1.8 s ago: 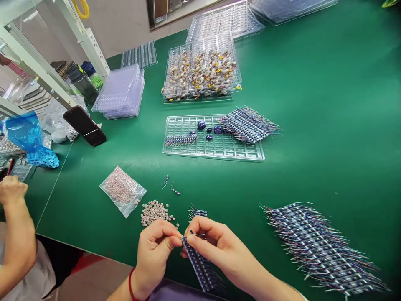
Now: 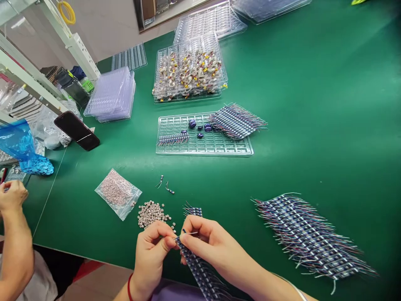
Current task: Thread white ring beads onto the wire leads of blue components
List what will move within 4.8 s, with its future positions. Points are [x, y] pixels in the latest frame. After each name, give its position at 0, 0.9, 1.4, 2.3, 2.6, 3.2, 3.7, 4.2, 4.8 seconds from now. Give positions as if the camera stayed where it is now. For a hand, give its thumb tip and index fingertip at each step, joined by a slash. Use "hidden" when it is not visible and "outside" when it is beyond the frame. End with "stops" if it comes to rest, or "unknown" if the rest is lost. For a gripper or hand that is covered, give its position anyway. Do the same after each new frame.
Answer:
strip of blue components with wire leads: [199, 271] [198, 269] [197, 268] [193, 270] [193, 269] [194, 271] [197, 272] [195, 272] [187, 261]
right hand: [176, 236]/[189, 243] [174, 236]/[188, 244] [174, 240]/[189, 244] [174, 244]/[183, 252] [173, 245]/[180, 253] [176, 239]/[185, 246] [175, 239]/[182, 245] [174, 240]/[183, 248] [174, 236]/[178, 242]

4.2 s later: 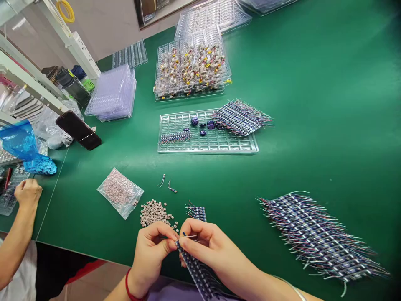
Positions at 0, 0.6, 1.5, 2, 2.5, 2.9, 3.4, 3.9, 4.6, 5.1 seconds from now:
strip of blue components with wire leads: [198, 272] [190, 261] [196, 260] [195, 259] [197, 237] [196, 236] [196, 238] [194, 242] [191, 246] [190, 244]
single blue component with wire leads: hidden hidden hidden [176, 229] [163, 187] stops
left hand: [179, 243]/[175, 244] [174, 237]/[172, 239] [173, 229]/[175, 237] [173, 231]/[174, 238] [156, 190]/[159, 186] [163, 207]/[165, 209] [165, 209]/[168, 211] [180, 231]/[173, 226] [182, 239]/[174, 234] [175, 233]/[169, 230]
right hand: [176, 239]/[186, 247] [176, 235]/[180, 241] [178, 226]/[182, 235] [180, 231]/[178, 235] [191, 216]/[188, 208] [190, 216]/[188, 212] [189, 218]/[187, 214] [186, 227]/[185, 227] [185, 231]/[188, 239] [186, 232]/[189, 242]

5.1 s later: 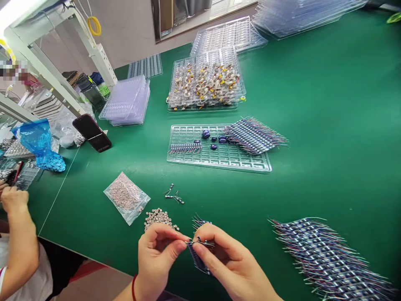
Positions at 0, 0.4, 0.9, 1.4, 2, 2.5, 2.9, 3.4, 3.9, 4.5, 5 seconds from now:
strip of blue components with wire leads: [199, 258] [197, 258] [198, 257] [201, 268] [202, 271] [202, 270] [203, 269] [202, 270] [201, 272] [198, 276] [203, 280]
left hand: [183, 244]/[177, 239] [184, 246]/[172, 236] [185, 248]/[170, 235] [187, 251]/[169, 235] [186, 249]/[169, 233] [185, 247]/[168, 231] [186, 249]/[169, 234] [187, 254]/[168, 236] [189, 259]/[167, 240] [187, 258]/[165, 246] [191, 260]/[182, 252]
right hand: [196, 244]/[197, 255] [195, 244]/[197, 255] [195, 246]/[198, 257] [192, 241]/[197, 252] [192, 241]/[198, 251] [191, 239]/[196, 249] [190, 240]/[197, 251] [190, 244]/[198, 255] [188, 252]/[198, 263] [187, 253]/[193, 264] [189, 249]/[195, 258]

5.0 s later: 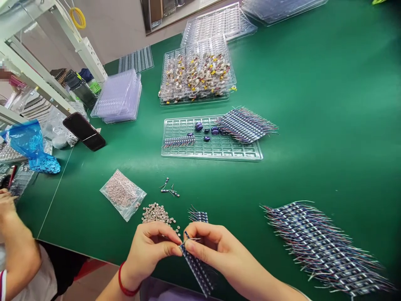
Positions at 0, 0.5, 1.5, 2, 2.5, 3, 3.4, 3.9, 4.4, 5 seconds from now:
strip of blue components with wire leads: [197, 270] [207, 278] [203, 277] [204, 273] [197, 274] [191, 271] [190, 271] [187, 267] [184, 264] [192, 268]
left hand: [185, 252]/[177, 244] [185, 251]/[188, 255] [178, 246]/[176, 244] [175, 241]/[176, 244] [172, 239]/[172, 241] [171, 239]/[172, 243] [170, 241]/[172, 244] [172, 246]/[172, 244] [171, 241]/[171, 243] [178, 242]/[177, 244]
right hand: [182, 242]/[190, 250] [183, 245]/[195, 251] [177, 239]/[189, 247] [181, 235]/[188, 245] [177, 235]/[184, 245] [178, 236]/[183, 248] [178, 240]/[185, 253] [178, 240]/[181, 251] [177, 240]/[177, 247] [178, 233]/[182, 244]

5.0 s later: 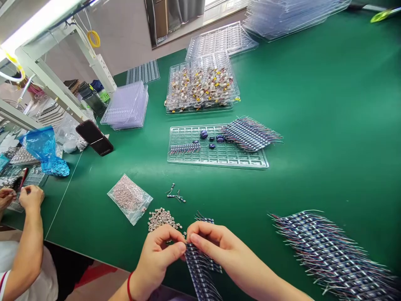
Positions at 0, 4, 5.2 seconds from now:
strip of blue components with wire leads: [200, 272] hidden [226, 221]
small round silver cap: hidden [69, 238] [119, 250]
left hand: [186, 245]/[185, 248] [90, 226]/[95, 221] [126, 243]/[129, 236]
right hand: [187, 235]/[190, 247] [122, 233]/[124, 235] [131, 247]/[134, 240]

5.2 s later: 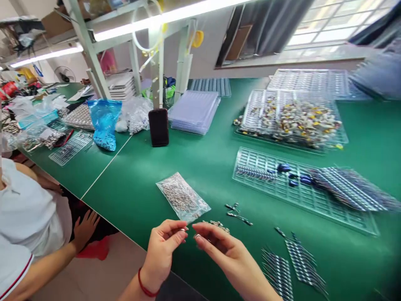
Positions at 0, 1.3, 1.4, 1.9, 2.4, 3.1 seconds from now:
small round silver cap: [184, 229] [201, 231] [201, 232] [202, 230] [202, 232] [204, 234]
small round silver cap: [195, 235] [219, 227] [220, 228] [220, 227] [221, 228] [234, 232]
left hand: [186, 232]/[185, 225] [207, 239]/[198, 227] [207, 239]/[198, 228] [209, 239]/[199, 229] [208, 240]/[200, 230] [208, 243]/[201, 232]
right hand: [196, 237]/[192, 232] [216, 234]/[207, 230] [217, 234]/[207, 230] [217, 234]/[208, 231] [220, 233]/[211, 232] [227, 238]/[230, 245]

